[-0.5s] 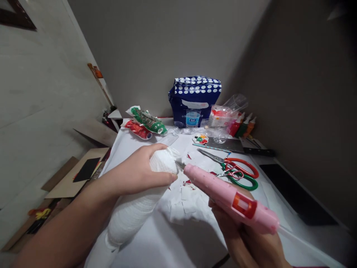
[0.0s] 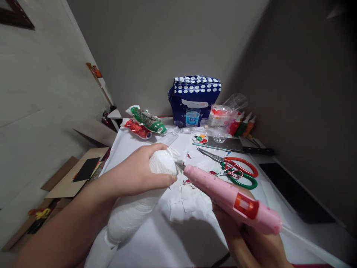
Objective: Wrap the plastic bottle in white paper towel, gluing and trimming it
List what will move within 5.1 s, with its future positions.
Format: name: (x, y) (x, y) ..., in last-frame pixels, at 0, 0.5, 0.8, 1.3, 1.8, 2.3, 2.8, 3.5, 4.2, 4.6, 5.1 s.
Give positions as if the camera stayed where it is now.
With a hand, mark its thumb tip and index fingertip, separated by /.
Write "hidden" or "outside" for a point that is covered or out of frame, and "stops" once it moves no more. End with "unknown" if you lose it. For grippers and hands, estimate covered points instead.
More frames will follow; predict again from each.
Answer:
bottle wrapped in white paper towel: (136, 201) (134, 201) (133, 205) (138, 228) (129, 235) (131, 245) (129, 242) (123, 221) (149, 219) (195, 163) (209, 169)
pink hot glue gun: hidden hidden (235, 196) (247, 219) stops
left hand: (178, 176)/(176, 157) (177, 175)/(171, 152) (174, 179)/(168, 149) (184, 209)/(182, 164) (179, 216)/(186, 179) (188, 223)/(191, 195) (182, 224)/(187, 198) (162, 193)/(171, 157) (165, 164)/(170, 125) (161, 156)/(174, 129) (188, 181)/(202, 177)

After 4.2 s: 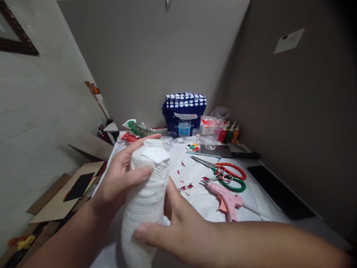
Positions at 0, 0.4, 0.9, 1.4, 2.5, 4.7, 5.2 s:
bottle wrapped in white paper towel: (144, 212) (182, 167) (196, 172) (174, 142) (148, 120) (160, 137) (159, 137)
pink hot glue gun: (228, 199) (228, 199) (228, 199) (228, 199) (222, 178) hidden hidden
left hand: (155, 167)/(160, 138) (153, 162)/(165, 141) (177, 182)/(190, 180) (158, 166)/(172, 166) (150, 164)/(165, 148) (165, 167)/(173, 162) (165, 165)/(172, 158)
right hand: (135, 239)/(147, 170) (200, 184)/(183, 151) (212, 177)/(184, 162) (224, 171)/(218, 171) (225, 189)/(212, 183) unknown

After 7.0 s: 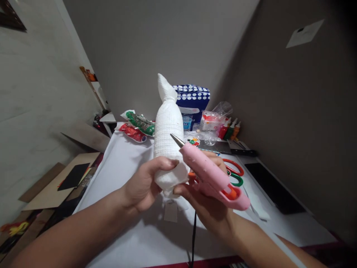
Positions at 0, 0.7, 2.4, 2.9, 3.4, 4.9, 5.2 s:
bottle wrapped in white paper towel: (169, 136) (173, 129) (148, 124) (151, 125) (154, 125) (155, 125) (149, 121)
pink hot glue gun: (212, 175) (235, 152) hidden (243, 200) (241, 201) (246, 205) (223, 179)
left hand: (176, 163)/(185, 163) (175, 175)/(192, 163) (192, 185)/(195, 153) (192, 181)/(192, 157) (192, 184)/(197, 158) (185, 182)/(190, 160) (181, 176)/(186, 152)
right hand: (175, 186)/(196, 170) (214, 151)/(208, 157) unknown

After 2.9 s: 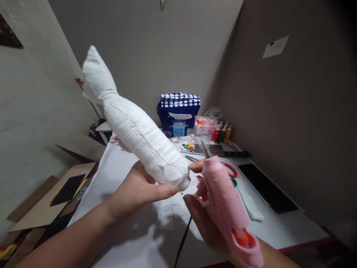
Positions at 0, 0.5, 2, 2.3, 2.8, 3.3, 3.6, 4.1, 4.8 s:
bottle wrapped in white paper towel: (139, 136) (142, 136) (144, 135) (137, 133) (138, 131) (153, 141) (154, 142) (164, 148) (145, 166)
pink hot glue gun: (226, 203) (225, 204) (228, 207) (215, 183) (211, 182) (210, 195) stops
left hand: (180, 188)/(181, 164) (179, 190)/(184, 165) (172, 188)/(179, 167) (168, 183)/(173, 160) (166, 178)/(170, 157) (177, 190)/(182, 169) (177, 196)/(184, 161) (179, 170)/(185, 162) (162, 191)/(170, 158)
right hand: (188, 193)/(194, 169) (186, 194)/(188, 179) (192, 198)/(189, 184) (207, 177)/(205, 185) (211, 179)/(206, 186) (197, 212)/(198, 174) (180, 190)/(171, 163) (176, 193)/(174, 163) (187, 178)/(177, 162)

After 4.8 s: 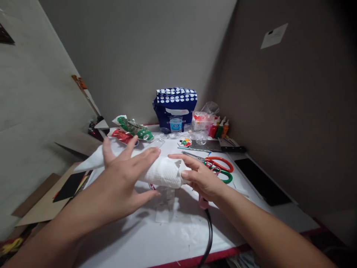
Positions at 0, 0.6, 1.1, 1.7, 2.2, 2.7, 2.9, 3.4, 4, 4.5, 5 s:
bottle wrapped in white paper towel: (137, 162) (162, 175) (167, 220) (167, 223) (167, 222) (118, 197) (115, 199) (95, 202) (110, 260) outside (131, 231)
small red-handled scissors: (213, 170) (213, 170) (213, 170) (213, 170) (213, 170) (213, 170) (213, 169) (204, 171) (186, 176) (181, 193) (199, 187)
left hand: (154, 186)/(162, 154) (172, 187)/(161, 175) (169, 172)/(176, 173) (173, 165)/(186, 176) (176, 171)/(184, 181) (120, 138)/(143, 143) (123, 147)/(142, 151) (110, 161)/(121, 166) (156, 204)/(157, 199) (159, 207)/(168, 217) (156, 168)/(169, 194)
right hand: (178, 173)/(170, 158) (172, 185)/(174, 154) (179, 171)/(176, 158) (177, 167)/(177, 168) (177, 168)/(173, 168) (226, 148)/(228, 157) (211, 167)/(210, 163) (215, 157)/(215, 151) (174, 183)/(178, 174) (165, 210)/(169, 186) (205, 187)/(205, 184)

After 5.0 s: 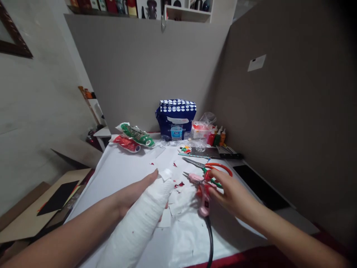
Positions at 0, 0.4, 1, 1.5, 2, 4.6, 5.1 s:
bottle wrapped in white paper towel: (137, 227) (135, 213) (139, 211) (149, 209) (140, 223) (149, 211) (148, 215)
small red-handled scissors: (202, 186) (202, 214) (189, 174) (190, 184) (187, 187) (192, 196) (190, 195)
left hand: (161, 167)/(173, 192) (153, 159)/(167, 176) (156, 165)/(167, 183) (161, 168)/(174, 185) (163, 170)/(178, 195) (170, 180)/(177, 195) (170, 182)/(179, 189)
right hand: (207, 186)/(207, 184) (209, 208)/(204, 212) (192, 175)/(194, 182) (194, 193)/(198, 194) (191, 196)/(198, 195) (197, 199)/(201, 200) (196, 200)/(199, 200)

